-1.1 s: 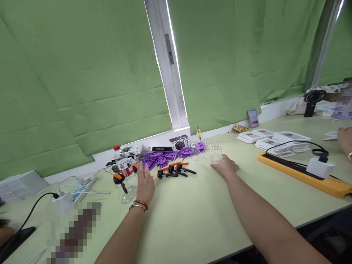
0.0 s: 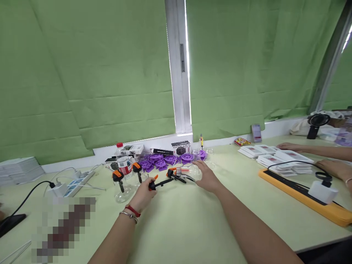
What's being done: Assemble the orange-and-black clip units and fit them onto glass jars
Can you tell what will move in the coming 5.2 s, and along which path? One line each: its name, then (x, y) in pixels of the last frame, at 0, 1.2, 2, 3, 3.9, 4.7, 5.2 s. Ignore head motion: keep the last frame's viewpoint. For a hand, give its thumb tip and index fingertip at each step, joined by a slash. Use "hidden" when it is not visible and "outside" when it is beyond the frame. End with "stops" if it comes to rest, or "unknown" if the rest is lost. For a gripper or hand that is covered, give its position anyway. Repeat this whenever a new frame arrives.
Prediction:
orange-and-black clip unit: (157, 184) (164, 190) (162, 191) (162, 190) (163, 190) (161, 189) hidden
clear glass jar: (191, 173) (178, 189) (174, 190) (174, 189) (174, 188) (172, 187) (170, 183)
left hand: (155, 192)/(156, 183) (166, 195)/(165, 181) (157, 181)/(161, 188) (158, 181)/(159, 186) stops
right hand: (199, 181)/(192, 163) (186, 199)/(178, 176) (180, 202)/(177, 179) (184, 182)/(179, 179) (183, 189)/(179, 175) (182, 186)/(178, 176) (181, 186)/(177, 174)

